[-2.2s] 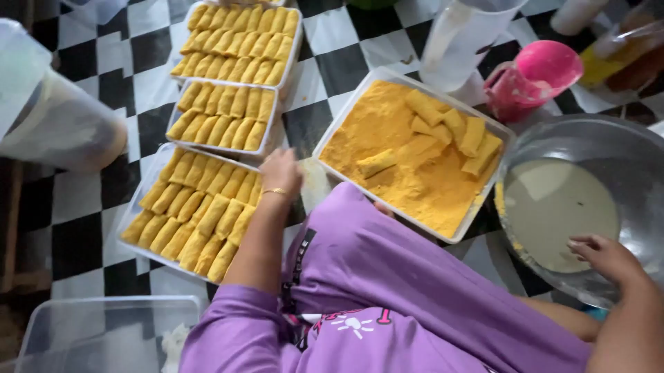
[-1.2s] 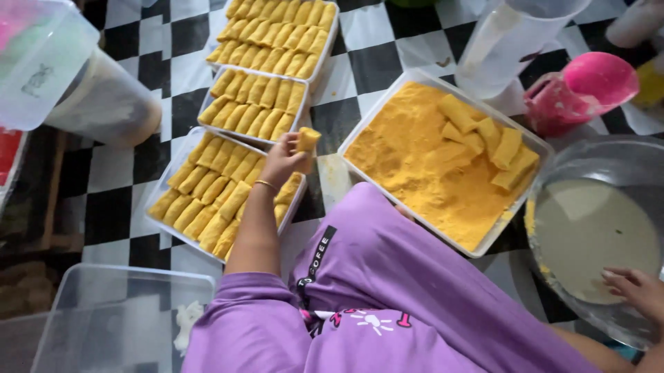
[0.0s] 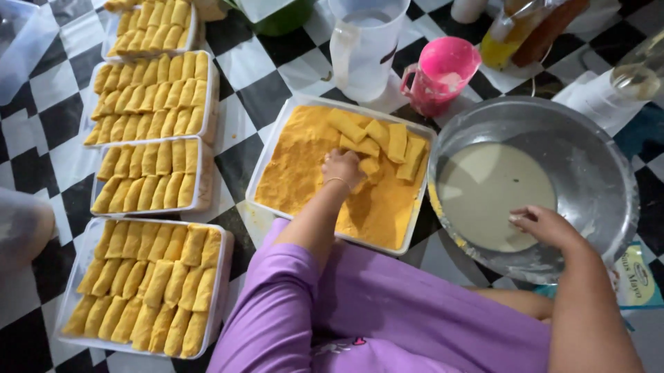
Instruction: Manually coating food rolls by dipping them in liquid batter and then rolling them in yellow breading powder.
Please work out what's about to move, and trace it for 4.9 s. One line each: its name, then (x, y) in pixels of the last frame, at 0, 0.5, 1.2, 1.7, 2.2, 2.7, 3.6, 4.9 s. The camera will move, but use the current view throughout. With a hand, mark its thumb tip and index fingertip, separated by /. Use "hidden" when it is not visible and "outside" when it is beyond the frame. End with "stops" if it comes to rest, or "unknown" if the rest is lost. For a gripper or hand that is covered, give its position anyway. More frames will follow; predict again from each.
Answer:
breaded yellow roll: (365, 168) (368, 163) (175, 225) (184, 231) (187, 230) (179, 236) (177, 246) (177, 246)
breaded yellow roll: (347, 126) (347, 126) (347, 126) (347, 126) (347, 126) (347, 126) (337, 131) (166, 228)
left hand: (359, 173)/(355, 161) (363, 176)/(363, 162) (182, 231)/(177, 219) (201, 227)/(179, 236) (198, 227)/(188, 219) (195, 229)/(192, 228) (347, 144)/(353, 135) (175, 233)/(168, 222)
right hand: (514, 222)/(514, 217) (520, 221)/(519, 218) (525, 212)/(525, 209) (517, 217)/(523, 214) (518, 215)/(520, 212) (515, 217)/(520, 213) (507, 230)/(508, 225) (519, 222)/(521, 221)

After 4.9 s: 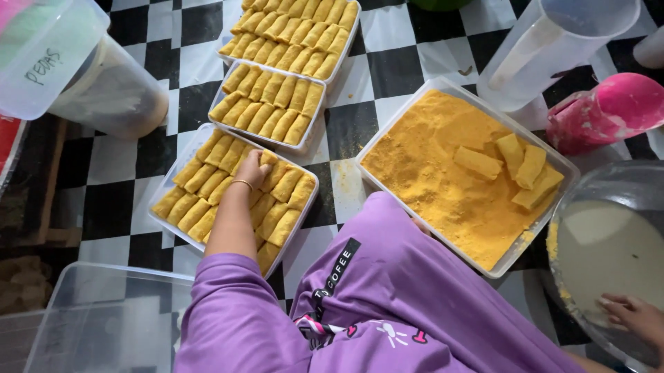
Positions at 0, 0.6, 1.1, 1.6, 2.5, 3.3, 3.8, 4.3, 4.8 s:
breaded yellow roll: (265, 160) (264, 167) (263, 173) stops
breaded yellow roll: (477, 162) (477, 162) (485, 160) (465, 165) (252, 153) (251, 159) (253, 165) stops
breaded yellow roll: (510, 153) (510, 153) (510, 153) (510, 153) (510, 153) (510, 153) (510, 153) (510, 153) (489, 180)
breaded yellow roll: (530, 167) (530, 167) (530, 167) (530, 167) (530, 167) (530, 167) (530, 167) (530, 167) (504, 190)
left hand: (268, 168)/(265, 155) (272, 164)/(257, 152) (478, 175)/(490, 164) (467, 170)/(469, 171) (255, 162)/(252, 145) (254, 163)/(249, 152) (259, 168)/(255, 159) (400, 139)/(389, 125) (520, 190)/(487, 185)
right hand: (603, 302)/(603, 301) (607, 298)/(606, 296) (607, 302)/(606, 299) (614, 300)/(609, 295) (614, 305)/(610, 304) (609, 304)/(611, 306) (609, 305)/(609, 305) (601, 304)/(600, 298) (593, 299)/(592, 293)

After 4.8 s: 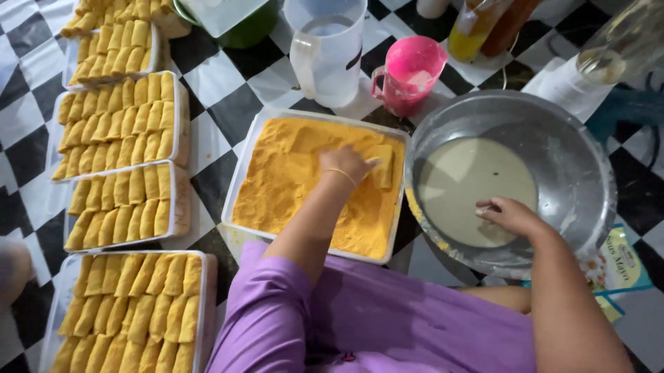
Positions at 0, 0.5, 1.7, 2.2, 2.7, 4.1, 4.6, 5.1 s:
breaded yellow roll: (353, 163) (333, 172) stops
breaded yellow roll: (367, 166) (328, 194) (328, 194) (328, 194) (322, 183) (136, 319) hidden hidden
breaded yellow roll: (384, 167) (382, 160) (126, 297) (132, 294) (141, 294) stops
left hand: (377, 160)/(354, 167) (394, 169)/(371, 152) (136, 306)/(120, 297) (151, 277)/(131, 279) (332, 185)/(332, 182) (142, 328)/(134, 316) (323, 174)/(326, 160) (335, 183)/(342, 169)
right hand: (482, 215)/(482, 209) (486, 210)/(487, 203) (498, 198)/(499, 195) (496, 200)/(498, 199) (486, 206)/(485, 203) (493, 189)/(493, 184) (494, 203)/(494, 200) (489, 200)/(489, 196)

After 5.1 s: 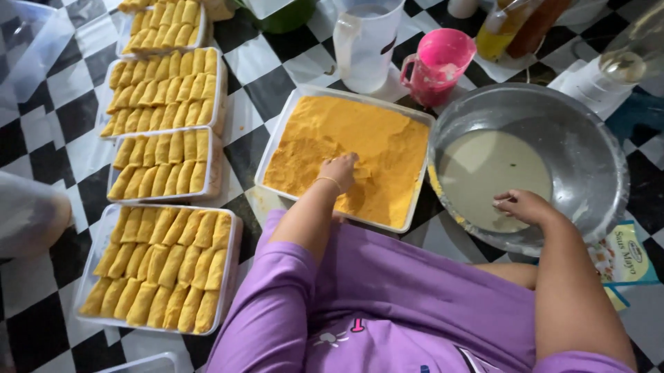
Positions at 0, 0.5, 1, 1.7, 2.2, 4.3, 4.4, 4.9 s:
breaded yellow roll: (348, 163) (348, 148) (164, 234) (150, 275) hidden hidden hidden hidden
large plastic tub of breaded rolls: (158, 268) (158, 268) (158, 268) (158, 268) (153, 271) (48, 323) stops
empty clear plastic tub: (140, 366) (140, 366) (140, 366) (140, 366) (140, 366) (140, 366) (140, 366) outside
left hand: (348, 176)/(355, 163) (345, 164)/(347, 152) (159, 236)/(151, 223) (175, 273)/(156, 261) (225, 223)/(223, 209) (105, 340)/(86, 325) (141, 351)/(105, 360) outside
right hand: (498, 206)/(498, 203) (502, 207)/(500, 205) (502, 206)/(502, 203) (500, 205)/(504, 200) (518, 207)/(518, 204) (508, 211)/(509, 201) (503, 205)/(506, 197) (498, 200)/(499, 195)

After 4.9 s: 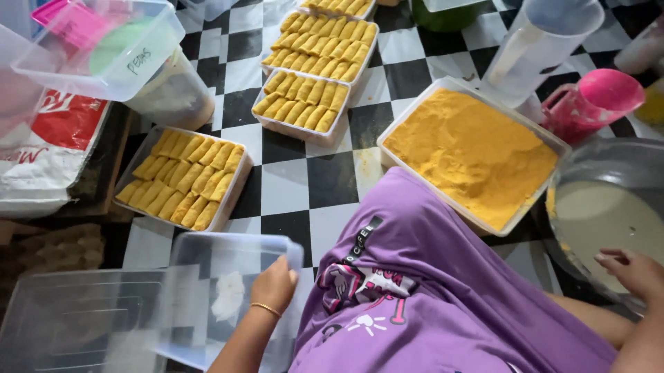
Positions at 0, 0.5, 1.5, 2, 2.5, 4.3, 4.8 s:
empty clear plastic tub: (228, 300) (301, 215) (307, 175) (309, 172) (312, 165) hidden (315, 160)
left hand: (290, 274)/(286, 270) (358, 207)/(356, 196) (292, 219)/(269, 211) (298, 216)/(272, 207) (300, 207)/(276, 199) unknown
right hand: (599, 258)/(602, 255) (609, 262)/(614, 258) (602, 258)/(611, 255) (591, 257)/(596, 252) (593, 264)/(597, 258) outside unknown

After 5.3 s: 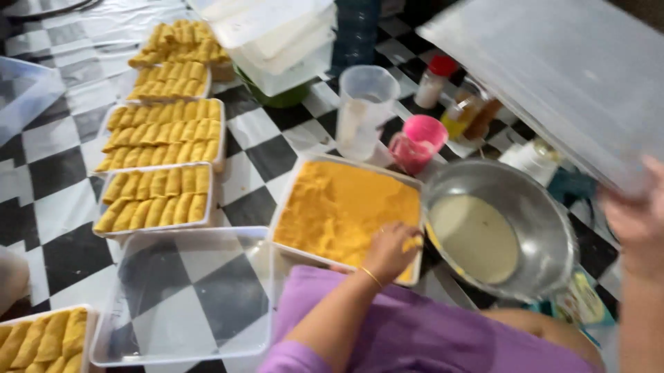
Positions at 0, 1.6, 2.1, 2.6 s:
translucent white plastic lid: (560, 78) hidden (263, 25) hidden
left hand: (417, 250)/(420, 236) (365, 207)/(367, 206) (381, 225)/(380, 220) (368, 231)/(370, 225)

